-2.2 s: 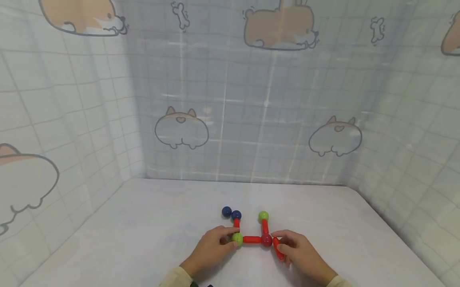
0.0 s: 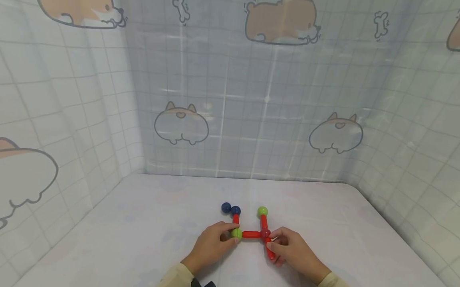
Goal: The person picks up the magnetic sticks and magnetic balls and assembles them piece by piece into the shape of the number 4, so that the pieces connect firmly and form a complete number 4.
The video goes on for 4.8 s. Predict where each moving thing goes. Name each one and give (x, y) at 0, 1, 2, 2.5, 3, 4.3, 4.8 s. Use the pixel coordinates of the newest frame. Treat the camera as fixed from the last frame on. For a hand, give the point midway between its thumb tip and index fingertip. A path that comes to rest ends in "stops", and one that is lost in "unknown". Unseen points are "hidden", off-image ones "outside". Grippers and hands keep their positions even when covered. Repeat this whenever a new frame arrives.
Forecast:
left hand: (234, 236) (234, 235) (235, 234) (227, 229) (215, 211) (222, 210) (220, 211)
right hand: (262, 244) (266, 238) (256, 232) stops

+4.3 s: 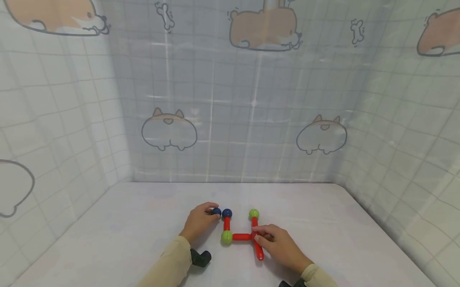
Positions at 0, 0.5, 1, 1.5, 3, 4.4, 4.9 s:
dark blue magnetic ball: (216, 213) (214, 214) (210, 218) (214, 228) (255, 262) (259, 264) (258, 266)
left hand: (212, 214) (210, 215) (205, 218) (210, 229) (251, 267) (256, 269) (256, 271)

